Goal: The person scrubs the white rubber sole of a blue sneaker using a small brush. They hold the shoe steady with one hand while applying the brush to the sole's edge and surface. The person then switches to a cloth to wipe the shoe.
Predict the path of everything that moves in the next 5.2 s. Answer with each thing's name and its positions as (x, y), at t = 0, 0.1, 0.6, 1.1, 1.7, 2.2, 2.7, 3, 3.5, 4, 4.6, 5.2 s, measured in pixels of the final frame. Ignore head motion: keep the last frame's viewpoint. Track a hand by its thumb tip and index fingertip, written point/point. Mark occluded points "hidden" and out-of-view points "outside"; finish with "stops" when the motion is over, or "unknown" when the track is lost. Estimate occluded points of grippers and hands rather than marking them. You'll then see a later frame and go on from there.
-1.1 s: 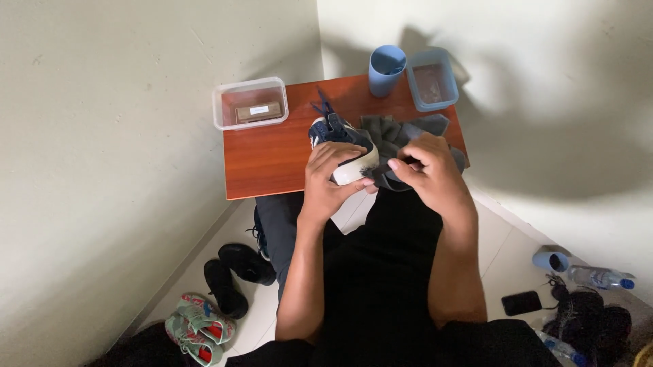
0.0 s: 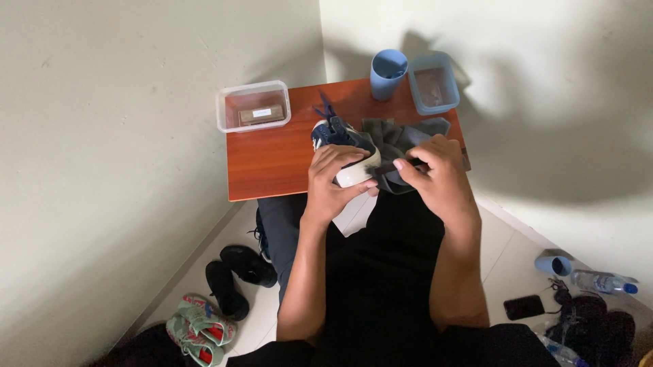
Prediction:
small dark brush: (390, 167) (382, 174) (391, 171) (397, 168) (392, 164) (372, 169) (378, 164) (377, 168) (388, 158) (392, 163) (386, 176) (397, 167)
left hand: (379, 181)/(363, 156) (382, 183)/(367, 156) (381, 182)/(367, 158) (380, 185)/(367, 159) (383, 186)/(368, 161) (363, 178)/(347, 155) (362, 177)/(346, 154) (372, 181)/(355, 158) (375, 184)/(359, 160) (376, 184)/(362, 160) (380, 185)/(368, 159) (383, 183)/(368, 157)
right hand: (394, 159)/(406, 164) (384, 164)/(398, 166) (396, 163)/(412, 166) (404, 160)/(415, 164) (397, 156)/(405, 161) (378, 158)/(386, 164) (383, 155)/(390, 162) (381, 155)/(388, 164) (391, 149)/(398, 156) (397, 153)/(404, 161) (390, 162)/(401, 169) (405, 158)/(414, 160)

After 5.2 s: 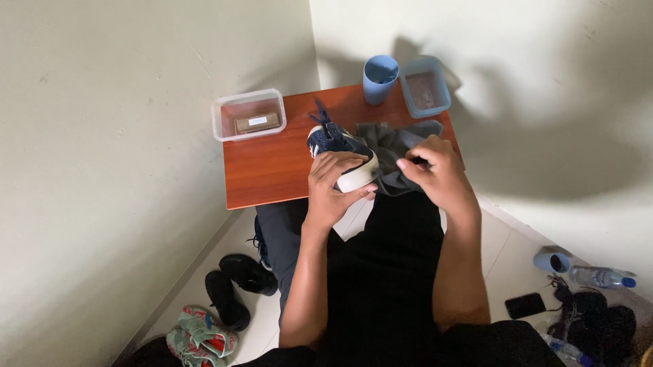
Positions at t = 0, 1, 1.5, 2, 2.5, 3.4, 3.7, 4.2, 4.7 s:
small dark brush: (392, 170) (385, 176) (374, 179) (377, 176) (379, 164) (384, 159) (380, 167) (378, 165) (379, 161)
left hand: (379, 186)/(362, 162) (383, 188)/(369, 163) (371, 184)/(357, 162) (368, 182)/(351, 159) (365, 181)/(345, 159) (371, 190)/(355, 165) (373, 193)/(358, 168) (368, 186)/(352, 163) (367, 185)/(351, 164)
right hand: (399, 161)/(408, 163) (390, 166)/(397, 168) (376, 167)/(385, 173) (379, 165)/(388, 171) (384, 154)/(389, 161) (391, 153)/(394, 166) stops

